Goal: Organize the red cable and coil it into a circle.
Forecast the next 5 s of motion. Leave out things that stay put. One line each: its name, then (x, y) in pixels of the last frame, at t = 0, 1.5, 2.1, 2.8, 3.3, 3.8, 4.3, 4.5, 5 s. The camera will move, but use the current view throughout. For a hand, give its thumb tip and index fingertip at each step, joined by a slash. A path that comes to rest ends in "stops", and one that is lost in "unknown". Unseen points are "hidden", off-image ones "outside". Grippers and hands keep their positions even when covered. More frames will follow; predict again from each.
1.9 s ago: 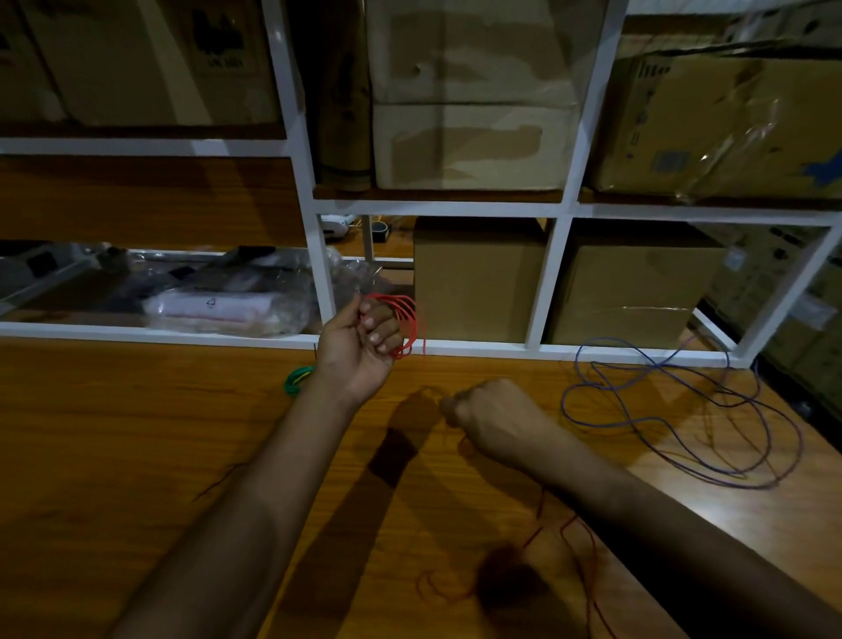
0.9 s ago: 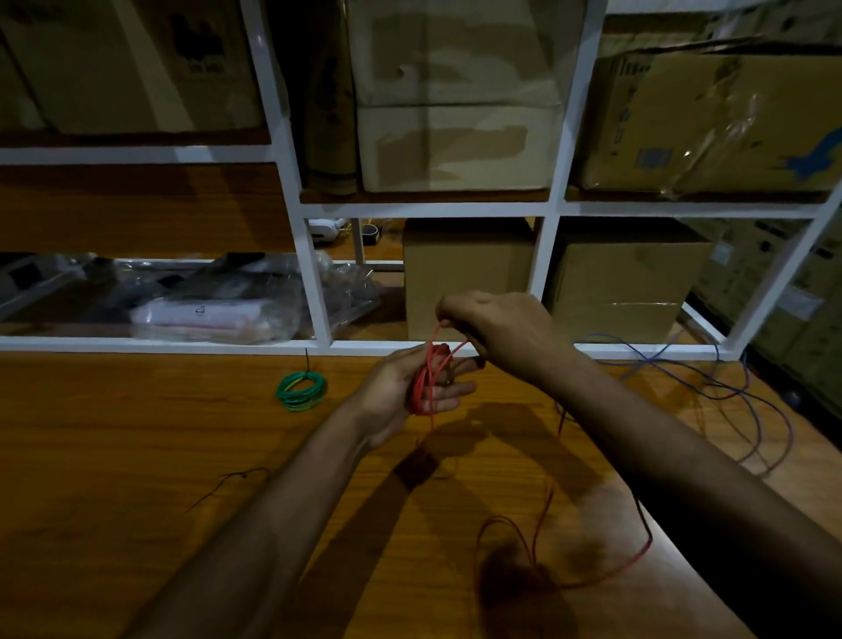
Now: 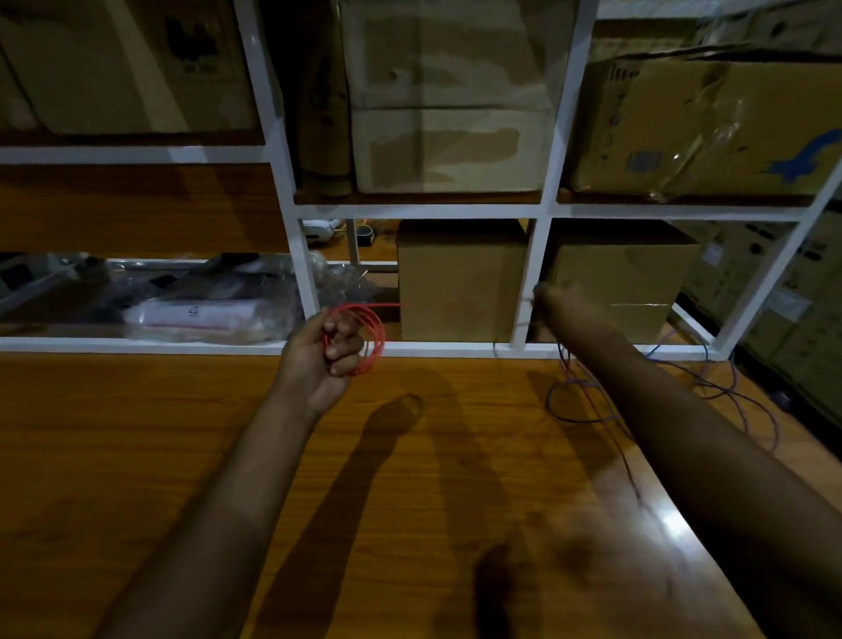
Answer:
red cable: (360, 337) (377, 335) (374, 355) (408, 353) (424, 375) (360, 324) (379, 337) (406, 374) (398, 355)
left hand: (334, 309)/(337, 323) (347, 311)/(344, 331) (348, 324)/(344, 342) (393, 318)/(407, 341) (412, 335)/(413, 368) (320, 297)/(320, 319) (354, 300)/(368, 325) (399, 326)/(409, 351) (373, 315)/(365, 342)
right hand: (539, 309)/(536, 304) (465, 327)/(449, 298) (509, 288)/(506, 286) (404, 401)/(408, 402) (455, 338)/(463, 339) (516, 333)/(514, 345) (424, 382)/(417, 380) (408, 351)/(406, 338) (442, 320)/(442, 312)

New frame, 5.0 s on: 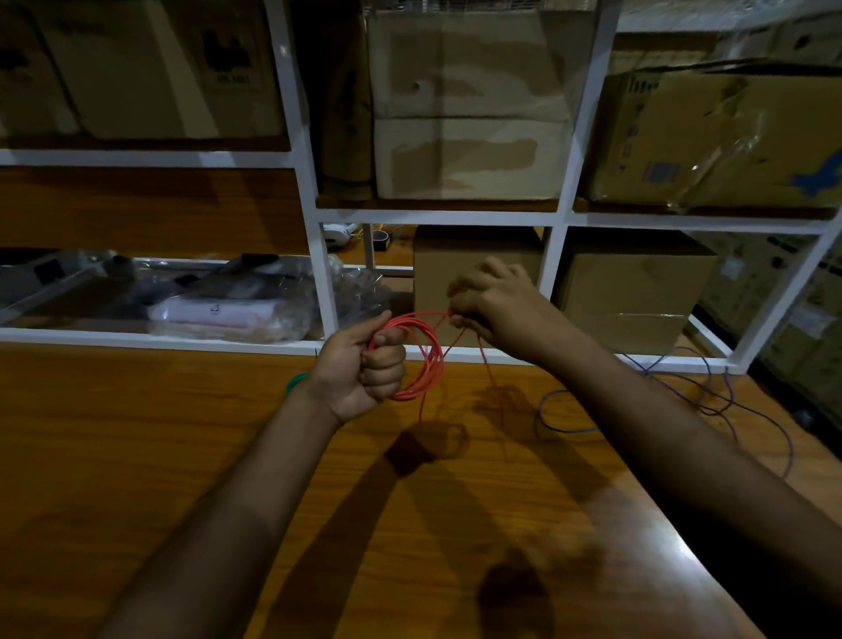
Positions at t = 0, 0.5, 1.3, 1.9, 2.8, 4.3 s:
red cable: (413, 356) (449, 360) (459, 348) (414, 348) (368, 325) (378, 336)
left hand: (390, 316)/(382, 341) (428, 320)/(422, 344) (433, 306)/(427, 330) (389, 315)/(384, 334) (332, 296)/(336, 314) (345, 305)/(354, 324)
right hand: (457, 323)/(457, 315) (485, 262)/(482, 260) (444, 271)/(434, 266) (451, 307)/(448, 319) (476, 374)/(466, 377) (454, 388)/(433, 389)

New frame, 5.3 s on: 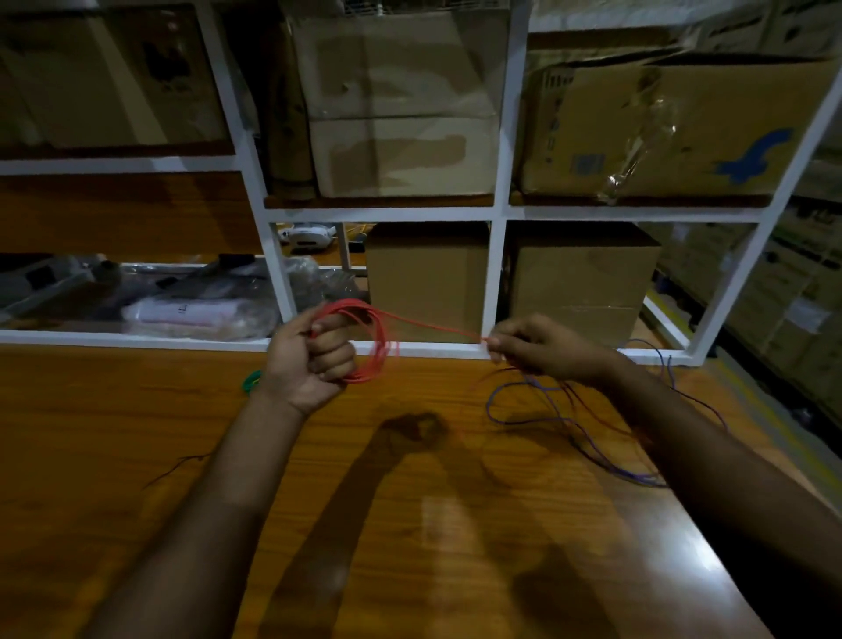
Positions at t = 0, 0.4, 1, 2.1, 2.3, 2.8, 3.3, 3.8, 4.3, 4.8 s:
red cable: (355, 340) (392, 347) (433, 394) (401, 393) (407, 389) (374, 355) (382, 350) (416, 378) (448, 395) (427, 391)
left hand: (334, 304)/(322, 328) (356, 311)/(361, 338) (430, 341)/(442, 377) (390, 349)/(370, 374) (396, 345)/(376, 369) (349, 310)/(334, 344) (358, 313)/(351, 339) (420, 335)/(429, 355) (449, 371)/(445, 404) (409, 339)/(403, 372)
right hand: (491, 337)/(496, 361) (518, 360)/(512, 355) (437, 356)/(443, 354) (485, 337)/(479, 308) (428, 422)/(422, 376) (436, 387)/(434, 383) (469, 379)/(472, 389) (440, 430)/(428, 420) (503, 399)/(490, 385) (509, 299)/(486, 332)

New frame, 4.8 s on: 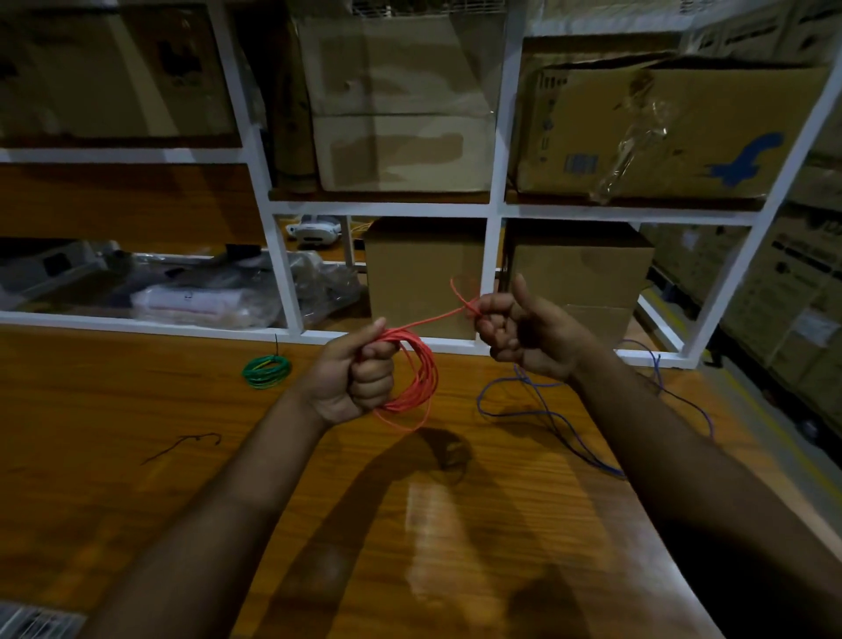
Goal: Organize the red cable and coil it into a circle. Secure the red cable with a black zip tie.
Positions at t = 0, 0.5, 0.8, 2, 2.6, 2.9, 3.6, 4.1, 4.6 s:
red cable: (409, 373) (413, 381) (412, 381) (367, 355) (423, 400) (407, 417) (348, 441) (310, 458) (315, 463)
left hand: (394, 323)/(385, 353) (406, 338)/(392, 369) (402, 337)/(387, 366) (337, 318)/(346, 343) (406, 354)/(415, 385) (396, 365)/(391, 392) (315, 384)/(337, 416) (276, 416)/(292, 440) (286, 427)/(291, 456)
right hand: (491, 288)/(468, 319) (460, 322)/(466, 322) (476, 330)/(468, 334) (435, 400)/(426, 404) (401, 354)/(423, 357) (403, 359)/(413, 375) (363, 389)/(355, 408) (313, 409)/(297, 437) (334, 415)/(321, 445)

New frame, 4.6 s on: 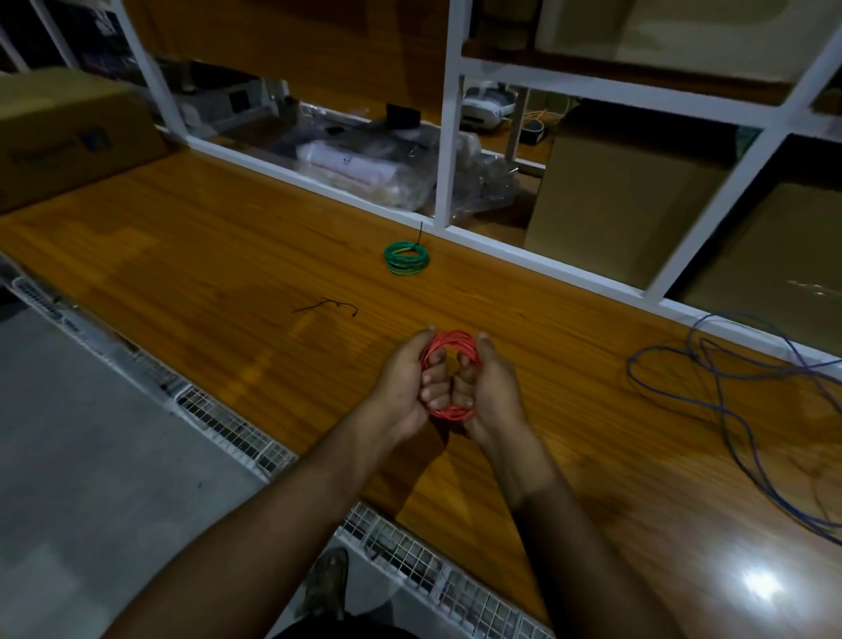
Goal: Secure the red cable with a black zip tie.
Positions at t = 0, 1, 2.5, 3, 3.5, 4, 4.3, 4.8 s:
red cable: (451, 375) (382, 347) hidden hidden (313, 298) (311, 297) (312, 295) (308, 287)
black zip tie: (311, 307) (311, 307) hidden hidden (334, 311) (326, 270) (323, 264) (323, 258)
left hand: (431, 329)/(433, 362) (368, 306)/(362, 324) unknown
right hand: (481, 333)/(461, 359) (403, 311)/(396, 303) unknown

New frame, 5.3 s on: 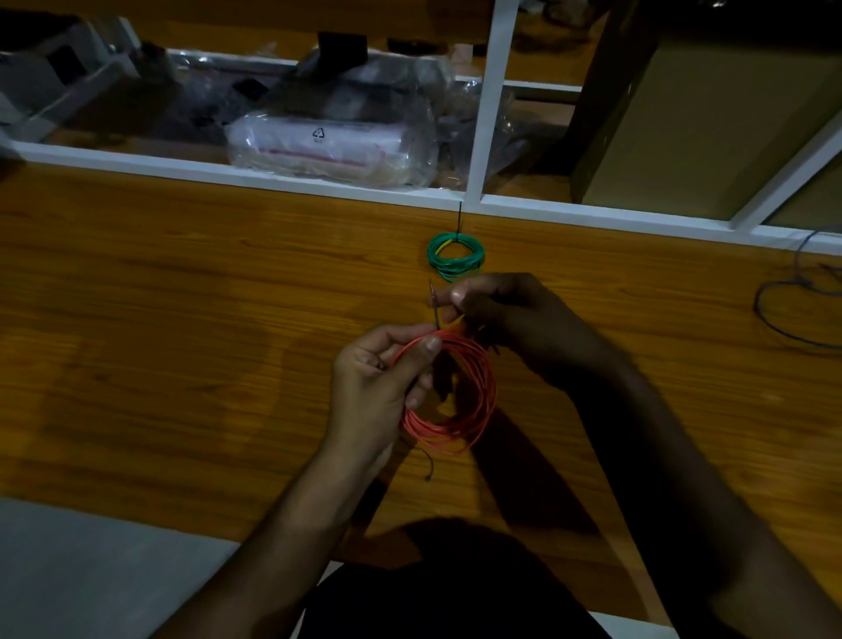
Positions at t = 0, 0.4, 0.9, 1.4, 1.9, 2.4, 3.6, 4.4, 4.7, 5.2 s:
red cable: (447, 387) (446, 386) (446, 374) (445, 384) (450, 380) (449, 372) (459, 342) (469, 346) (464, 347) (461, 346)
black zip tie: (437, 316) (435, 333) (448, 306) (444, 313) (448, 312) (451, 286) (441, 254) stops
left hand: (435, 342)/(433, 332) (428, 328)/(423, 318) (431, 339)/(437, 307) (426, 381)/(437, 331) (443, 337)/(441, 325) (436, 292)/(437, 288) (421, 259)/(433, 254) (434, 261)/(448, 252) (437, 266)/(444, 246) (427, 262)/(434, 246)
right hand: (455, 296)/(436, 301) (443, 326)/(435, 313) (454, 306)/(447, 300) (449, 313)/(446, 309) (459, 308)/(451, 307) (463, 290)/(463, 277) (465, 261)/(460, 253) (450, 255)/(459, 255) (454, 260)/(455, 252) (452, 259)/(459, 258)

